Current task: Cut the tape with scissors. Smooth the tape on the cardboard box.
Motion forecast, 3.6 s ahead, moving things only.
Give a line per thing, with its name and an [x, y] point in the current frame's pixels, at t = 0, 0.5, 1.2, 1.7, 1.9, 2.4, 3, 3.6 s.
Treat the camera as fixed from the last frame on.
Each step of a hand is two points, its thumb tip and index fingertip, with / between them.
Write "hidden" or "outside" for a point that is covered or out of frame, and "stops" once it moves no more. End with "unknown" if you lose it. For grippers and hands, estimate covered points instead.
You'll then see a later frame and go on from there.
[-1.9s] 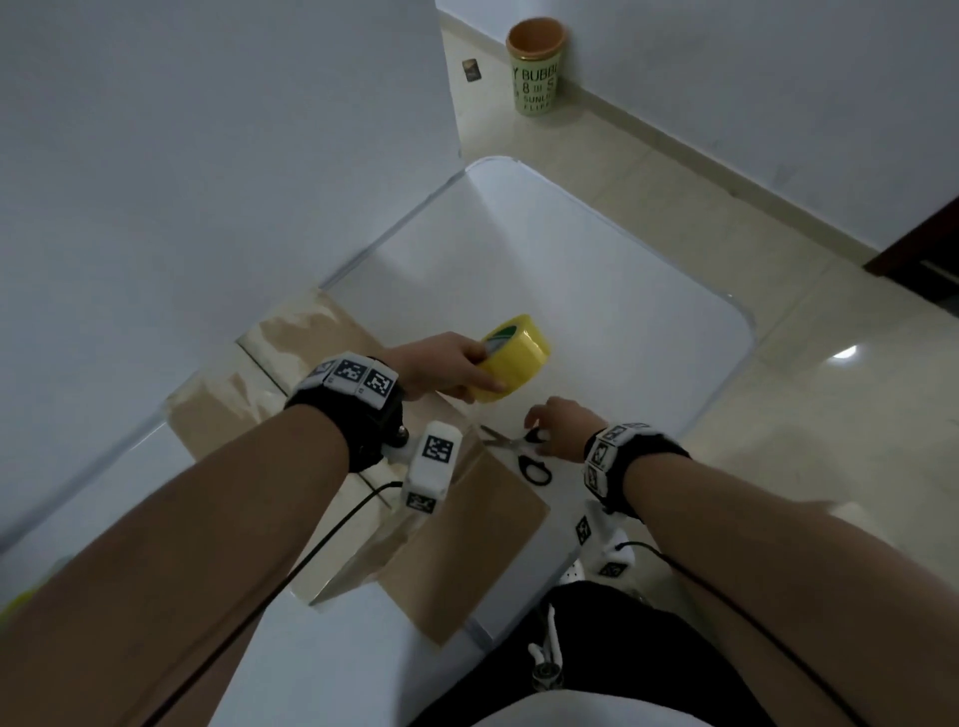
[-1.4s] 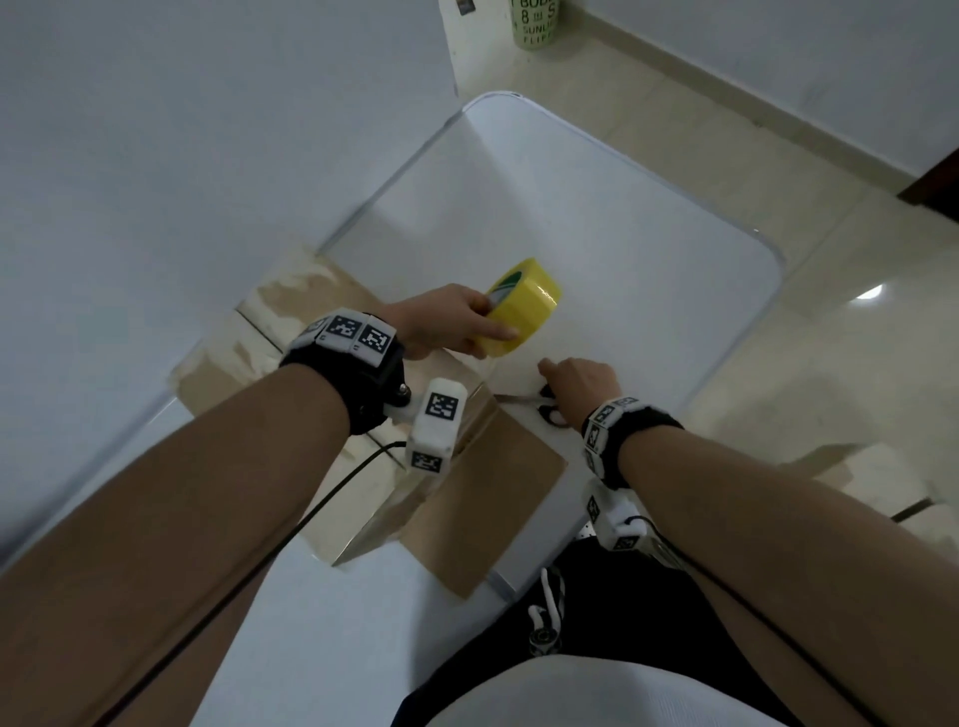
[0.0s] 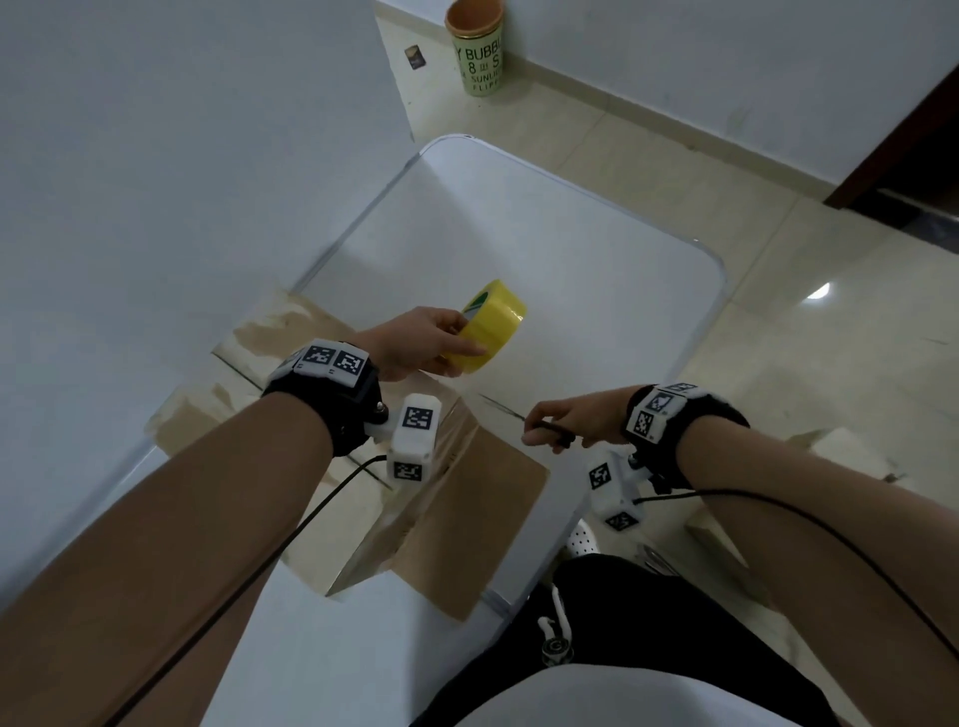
yellow tape roll: [487, 325] [488, 324] [467, 307] [473, 305] [476, 307] [510, 313] [617, 296] [606, 309]
black-handled scissors: [527, 420] [499, 394] [518, 409] [527, 341] stops
left hand: [487, 352]/[481, 347] [487, 351]/[481, 345] [471, 330]/[467, 327] [461, 349]/[465, 327] [458, 345]/[461, 309] [480, 315]/[487, 279] [460, 284]/[470, 270] [378, 436]/[382, 418]
right hand: [522, 438]/[527, 437] [499, 424]/[495, 412] [514, 435]/[521, 430] [537, 355]/[544, 340] [526, 266]/[515, 260] [496, 310]/[512, 297] [579, 320]/[603, 298] [462, 365]/[450, 382]

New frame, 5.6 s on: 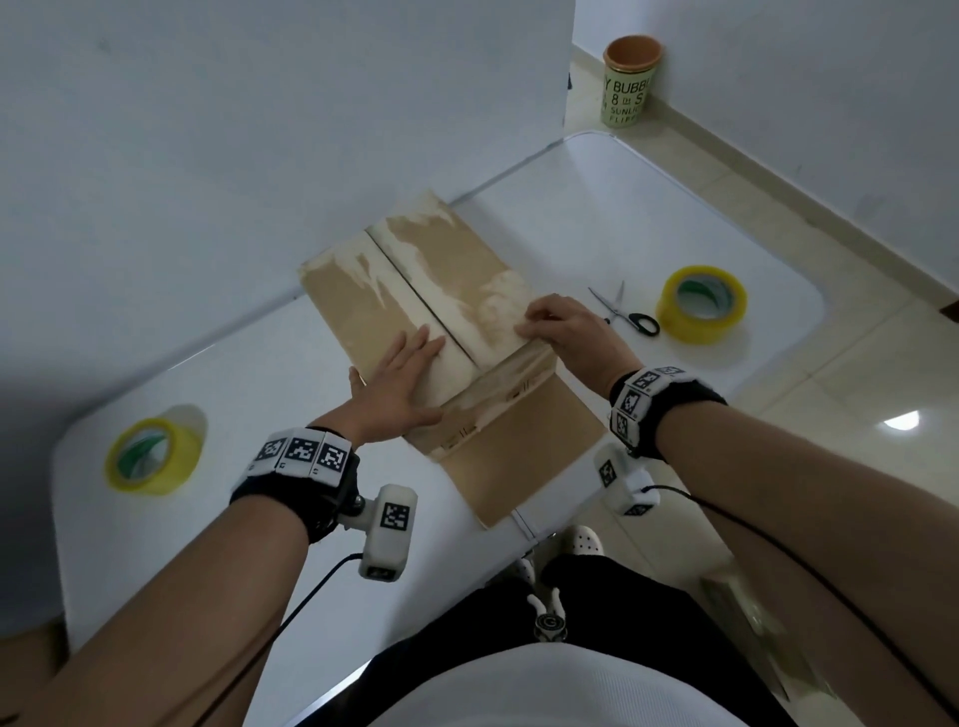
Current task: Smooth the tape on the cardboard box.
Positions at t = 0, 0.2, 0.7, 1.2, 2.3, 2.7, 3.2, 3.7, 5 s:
cardboard box: [437, 337] [442, 335] [438, 328] [438, 328] [438, 328] [438, 328] [420, 350] [426, 334] [373, 322]
left hand: [444, 415]/[444, 336] [461, 407]/[452, 327] [531, 361]/[527, 281] [545, 348]/[530, 278] [547, 347]/[529, 275] [542, 352]/[515, 278] [532, 330]/[457, 282] [472, 433]/[485, 338] [402, 347]/[381, 318]
right hand: [525, 338]/[523, 327] [571, 309]/[538, 303] [583, 299]/[561, 300] [567, 313]/[566, 316] [534, 291]/[519, 313] [517, 294]/[506, 292] [532, 279]/[522, 316] [523, 272]/[536, 256] [484, 305]/[450, 284]

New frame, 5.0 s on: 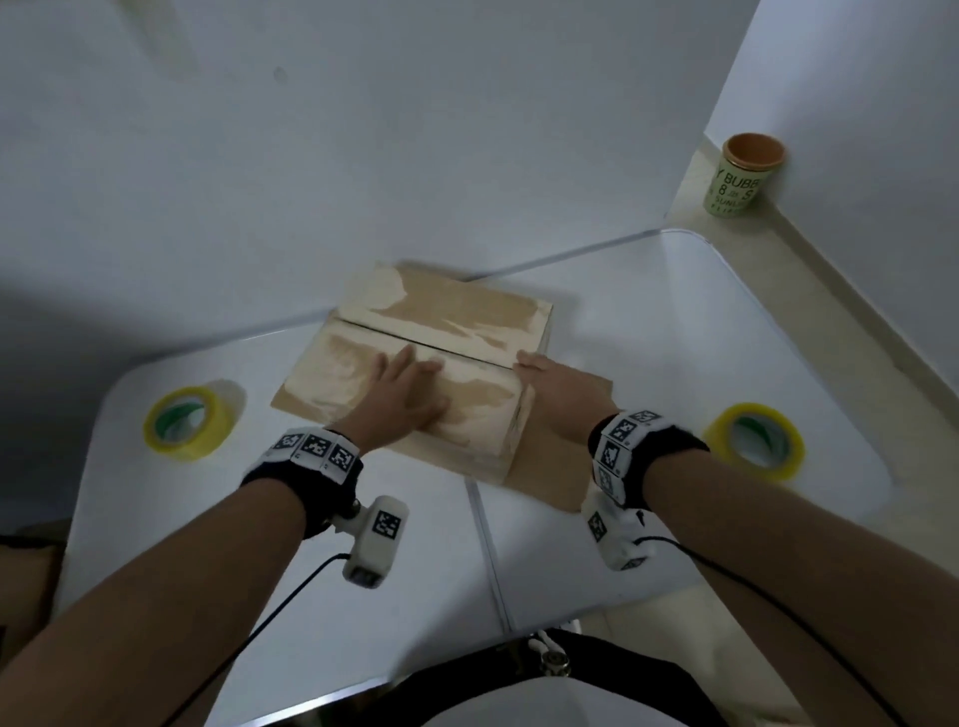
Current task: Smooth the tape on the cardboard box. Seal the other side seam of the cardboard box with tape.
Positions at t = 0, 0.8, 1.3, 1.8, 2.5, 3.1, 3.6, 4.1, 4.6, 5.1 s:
yellow tape roll: [755, 442] [755, 442] [755, 442] [755, 442] [755, 442] [761, 445] [683, 346] [556, 294] [512, 313] [506, 319]
black-handled scissors: hidden [626, 471] [679, 378] [668, 402] [675, 389] [695, 394] stops
cardboard box: [432, 372] [440, 365] [455, 378] [461, 407] [500, 389] [505, 407] stops
left hand: [450, 402]/[439, 366] [526, 418]/[516, 351] [521, 447]/[530, 376] [470, 520]/[524, 436] [531, 469]/[564, 414] [582, 452]/[622, 395] [597, 335]/[597, 306] [496, 293]/[532, 264] [486, 310]/[506, 290] [471, 334]/[494, 271]
right hand: [540, 388]/[514, 356] [628, 503]/[651, 477] [634, 389]/[645, 386] [567, 387]/[584, 407] [652, 421]/[643, 423] [750, 475]/[742, 462] [682, 367]/[688, 345] [558, 321]/[555, 308] [501, 316]/[533, 330] [519, 287]/[504, 296]

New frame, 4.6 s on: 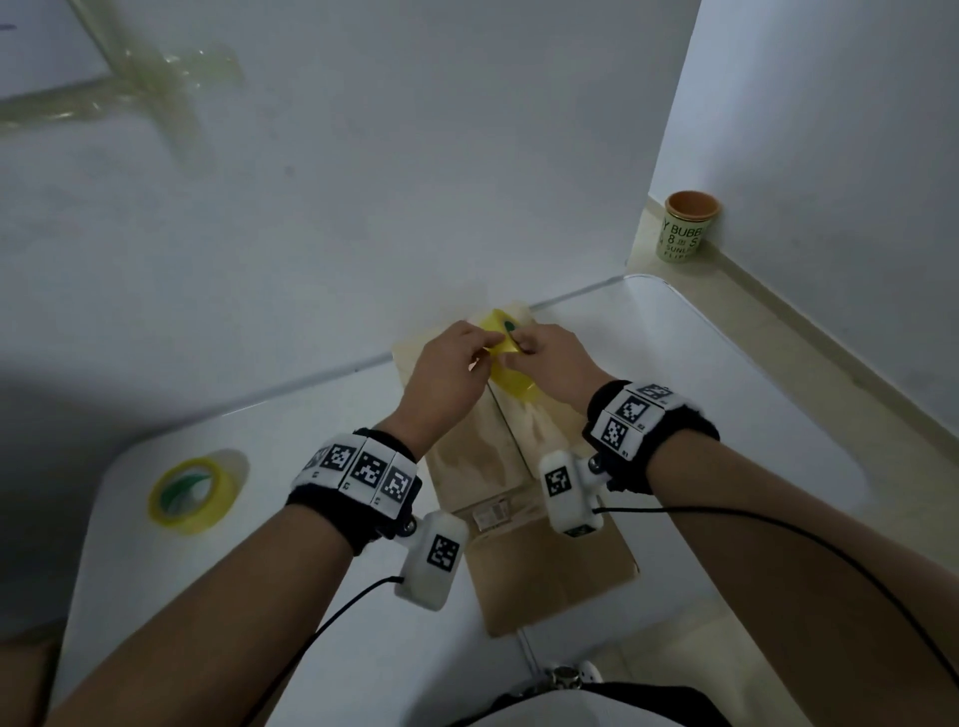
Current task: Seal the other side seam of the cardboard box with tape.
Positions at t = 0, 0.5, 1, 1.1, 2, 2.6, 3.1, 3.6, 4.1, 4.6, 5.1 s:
yellow tape roll: [508, 354] [502, 360] [481, 364] [474, 354] [498, 415] [591, 433] [616, 478] [630, 487] [607, 499] [587, 501] [571, 508]
left hand: [485, 353]/[501, 335] [475, 375]/[490, 318] [450, 338]/[449, 326] [443, 334]/[445, 344] [467, 356]/[466, 365] [438, 384]/[441, 401] [440, 474]/[443, 481] [441, 517]/[435, 506] [452, 526]/[446, 514] [445, 523]/[441, 510] [428, 531]/[437, 511]
right hand: [498, 358]/[528, 367] [513, 330]/[499, 340] [522, 292]/[471, 338] [541, 294]/[477, 341] [488, 367]/[474, 381] [531, 413]/[571, 406] [563, 475]/[597, 462] [587, 489]/[609, 472] [583, 469]/[599, 469] [558, 470]/[570, 468] [553, 460]/[565, 473]

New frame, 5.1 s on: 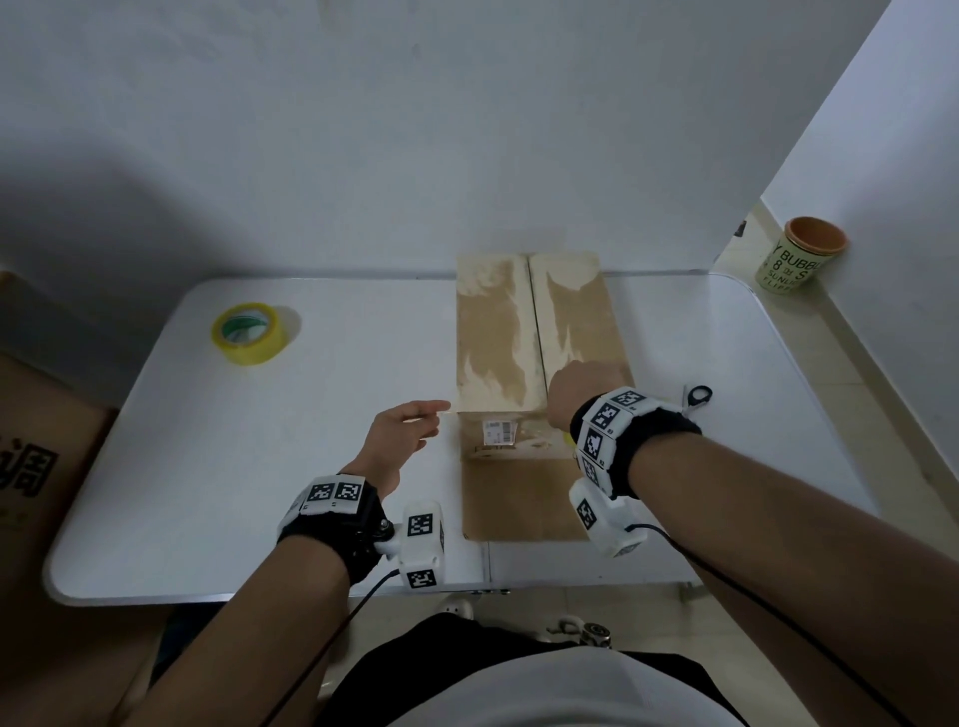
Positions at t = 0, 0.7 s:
left hand: [435, 419]/[449, 405] [486, 407]/[480, 405]

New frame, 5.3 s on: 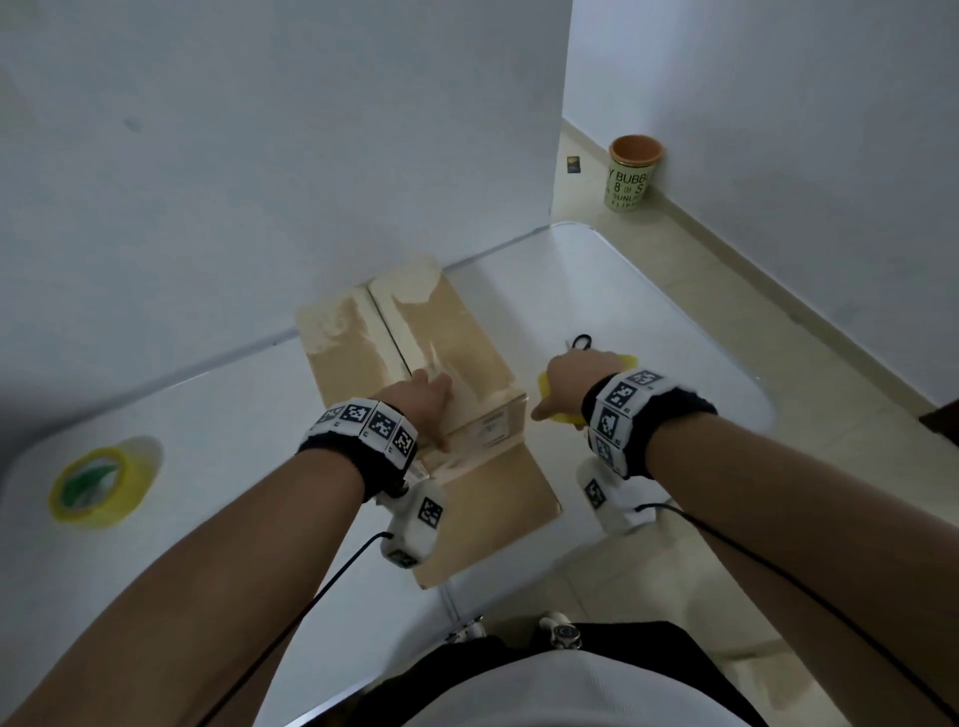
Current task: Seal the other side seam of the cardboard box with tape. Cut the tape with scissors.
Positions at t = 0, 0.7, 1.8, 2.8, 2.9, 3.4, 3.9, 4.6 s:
yellow tape roll: [577, 393] [591, 363] [556, 364] [569, 353] [574, 343] [568, 328] [558, 323] [558, 324]
black-handled scissors: [578, 345] [578, 345] [578, 345] [578, 345] [578, 345] [578, 345] [578, 345] [592, 377]
left hand: [447, 451]/[439, 394] [446, 447]/[437, 401] [529, 397]/[501, 374] [532, 393]/[511, 369] [531, 394]/[511, 370] [536, 345]/[562, 321] [542, 356]/[533, 353] [544, 354]/[536, 351]
right hand: [528, 419]/[568, 414] [552, 388]/[583, 391] [540, 374]/[570, 376] [573, 363]/[568, 360] [575, 360]/[572, 358] [559, 332]/[562, 334] [636, 337]/[629, 335] [581, 400]/[591, 378]

